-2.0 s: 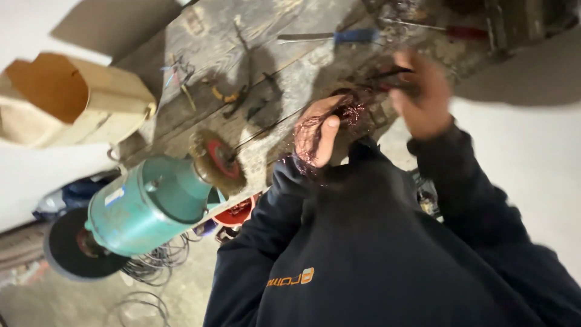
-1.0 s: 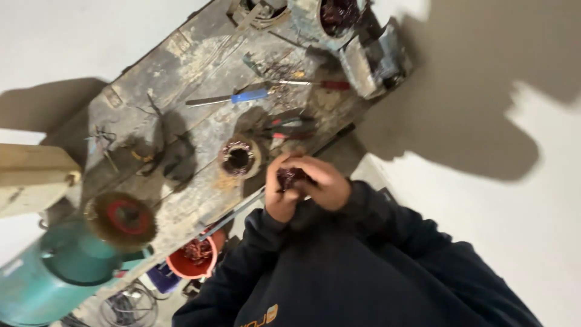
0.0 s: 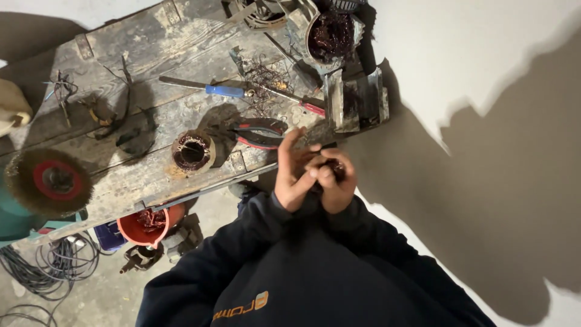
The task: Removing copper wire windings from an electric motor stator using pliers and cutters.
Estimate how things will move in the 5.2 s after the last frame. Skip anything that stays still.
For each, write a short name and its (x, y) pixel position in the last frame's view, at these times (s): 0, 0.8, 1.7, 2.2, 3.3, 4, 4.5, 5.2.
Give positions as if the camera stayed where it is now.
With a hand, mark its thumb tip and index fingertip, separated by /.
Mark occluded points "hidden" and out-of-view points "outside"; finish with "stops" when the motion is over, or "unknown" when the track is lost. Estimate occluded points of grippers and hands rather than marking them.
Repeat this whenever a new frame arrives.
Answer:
small round motor stator: (193, 152) (193, 152) (178, 181) (175, 182) (172, 181) (178, 191) (183, 194) (185, 197)
tangled wad of copper wire: (332, 170) (359, 71) hidden hidden hidden hidden hidden hidden
left hand: (314, 175)/(297, 132) (290, 208)/(289, 191) (206, 200)/(176, 161) (202, 194)/(179, 162) (202, 191)/(160, 172) (219, 188)/(174, 182) (212, 190)/(177, 177) (211, 191)/(175, 179)
right hand: (323, 168)/(332, 151) (361, 76)/(365, 60) (201, 192)/(201, 163) (177, 202)/(189, 160) (185, 167)/(185, 158) (171, 188)/(163, 179) (178, 210)/(175, 185) (181, 198)/(181, 186)

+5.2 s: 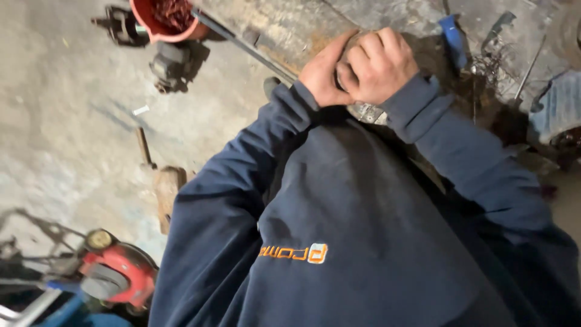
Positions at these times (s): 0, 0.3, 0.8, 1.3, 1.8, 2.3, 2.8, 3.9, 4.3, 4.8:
small round motor stator: (346, 71) (352, 60) (390, 79) (387, 89) (376, 79) (382, 78) (383, 82) (377, 91) (383, 91) (384, 89)
red and black handled pliers: (475, 122) (475, 122) (475, 122) (475, 122) (475, 122) (423, 106) (439, 103) (433, 108) (409, 114) (441, 108)
left hand: (360, 93)/(354, 27) (353, 88)/(346, 27) (374, 95)/(383, 39) (383, 87)/(386, 52) (370, 74)/(371, 60) (377, 77)/(388, 62) (383, 66)/(387, 66) (383, 76)/(395, 70) (389, 72)/(399, 64) (387, 74)/(400, 60)
right hand: (342, 66)/(359, 55) (332, 75)/(354, 47) (391, 85)/(417, 48) (393, 87)/(404, 61) (406, 88)/(403, 69) (405, 114)/(427, 98) (437, 119)/(451, 90) (429, 116)/(435, 76) (410, 126)/(414, 107) (434, 108)/(450, 76)

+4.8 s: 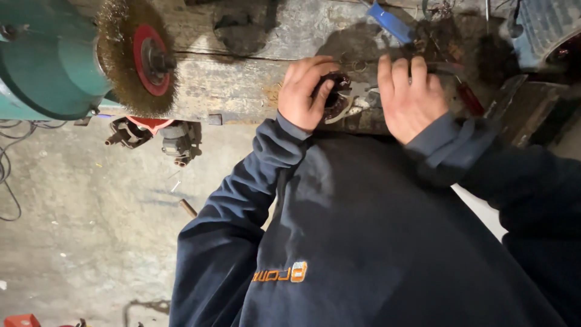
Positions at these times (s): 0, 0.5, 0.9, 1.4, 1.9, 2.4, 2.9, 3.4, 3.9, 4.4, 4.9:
red and black handled pliers: (386, 91) (366, 105) (386, 86) (380, 103) (360, 115) (395, 94) (389, 91) (375, 102) (382, 88) (368, 102) (391, 102)
left hand: (330, 82)/(334, 66) (321, 85)/(333, 58) (321, 84)/(335, 62) (314, 90)/(334, 64) (312, 95)/(334, 65) (335, 85)/(342, 80) (333, 88)/(352, 77) (336, 79)/(343, 64) (331, 77)/(340, 67) (333, 77)/(334, 65) (339, 78)/(341, 66)
right hand: (392, 87)/(388, 54) (381, 127)/(360, 117) (394, 88)/(381, 57) (390, 118)/(376, 93) (372, 141)/(351, 128) (400, 111)/(395, 76) (389, 95)/(392, 66) (377, 115)/(369, 95) (393, 86)/(384, 55) (376, 110)/(367, 94) (395, 117)/(393, 86)

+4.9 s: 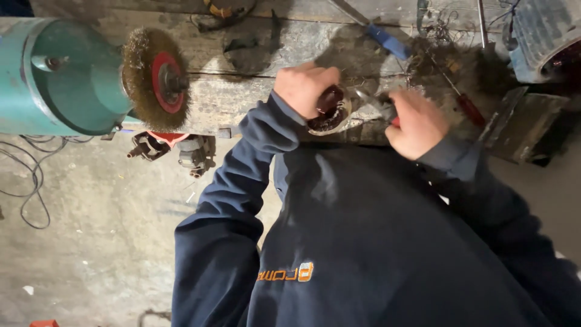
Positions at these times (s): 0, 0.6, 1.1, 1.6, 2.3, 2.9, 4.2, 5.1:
small round motor stator: (328, 110) (318, 109) (308, 107) (369, 103) (384, 77) (401, 75) (389, 97) (394, 103)
red and black handled pliers: (386, 109) (353, 114) (347, 90) (391, 160) (403, 113) (398, 117) (376, 134) (385, 132)
bundle of copper wire strands: (329, 98) (262, 118) (330, 159) (357, 98) (372, 57) (379, 75) (399, 81) (403, 72)
left hand: (332, 90)/(334, 78) (244, 105)/(265, 111) (338, 167)/(323, 156) (379, 116)/(378, 105) (394, 77)/(376, 70) (401, 100)/(398, 65) (395, 103)/(392, 93) (406, 93)/(399, 93)
right hand: (393, 123)/(388, 93) (335, 132)/(352, 101) (333, 116)/(344, 81) (370, 188)/(371, 162) (400, 117)/(425, 90) (404, 123)/(420, 96) (373, 151)/(376, 113) (385, 145)/(386, 116)

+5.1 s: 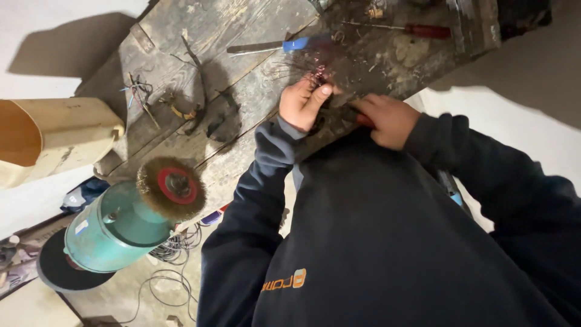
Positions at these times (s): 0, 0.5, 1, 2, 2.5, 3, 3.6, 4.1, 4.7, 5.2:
small round motor stator: (313, 109) (309, 109) (306, 109) (301, 119) stops
red and black handled pliers: (360, 115) (357, 119) (354, 116) (362, 113) (361, 133) (383, 122) (378, 83) (371, 76) stops
bundle of copper wire strands: (317, 73) (309, 70) (299, 66) (315, 61) (336, 54) (200, 74) (192, 188) (322, 124) (341, 149) (388, 118)
left hand: (330, 86)/(333, 86) (319, 82)/(326, 81) (313, 80)/(320, 75) (343, 89)/(352, 89) (344, 90)/(349, 98) (219, 103)/(262, 116) (216, 200)/(222, 209) (349, 153)/(344, 149) (355, 168)/(343, 141) (398, 133)/(407, 75)
right hand: (366, 126)/(351, 102) (364, 135)/(345, 105) (356, 122)/(355, 96) (361, 123)/(359, 94) (364, 147)/(341, 114) (396, 137)/(377, 101) (385, 100)/(385, 65) (364, 140)/(343, 137) (355, 156)/(359, 142) (380, 137)/(380, 89)

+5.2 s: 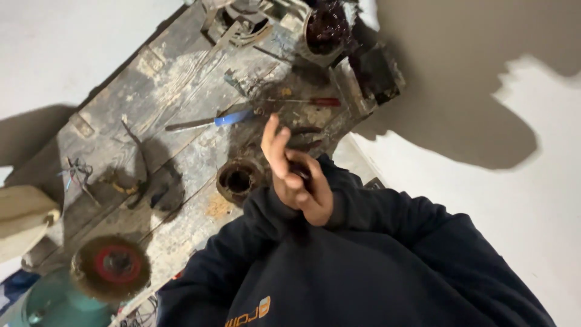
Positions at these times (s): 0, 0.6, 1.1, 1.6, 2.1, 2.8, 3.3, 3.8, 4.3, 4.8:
small round motor stator: (239, 180) (239, 180) (228, 216) (239, 202) (243, 204) (240, 195) stops
red and black handled pliers: (302, 138) (302, 138) (302, 138) (292, 160) (317, 170) (315, 176) (289, 175) (289, 173) (295, 174) (291, 169)
bundle of copper wire strands: (300, 174) (408, 70) hidden hidden hidden hidden hidden hidden hidden hidden
left hand: (302, 183)/(299, 142) (248, 200)/(244, 187) (225, 227)/(214, 215) (249, 221)/(227, 205) (257, 223)/(226, 189) (244, 202)/(221, 192) (244, 204)/(236, 196) (248, 200)/(243, 197) stops
right hand: (300, 191)/(294, 156) (405, 64)/(399, 66) (358, 115)/(355, 107) (300, 170)/(287, 148) (315, 175)/(321, 171) (318, 190)/(313, 166) (302, 182)/(279, 161) (298, 171)/(275, 155) (285, 171)/(265, 158) (284, 177)/(276, 168)

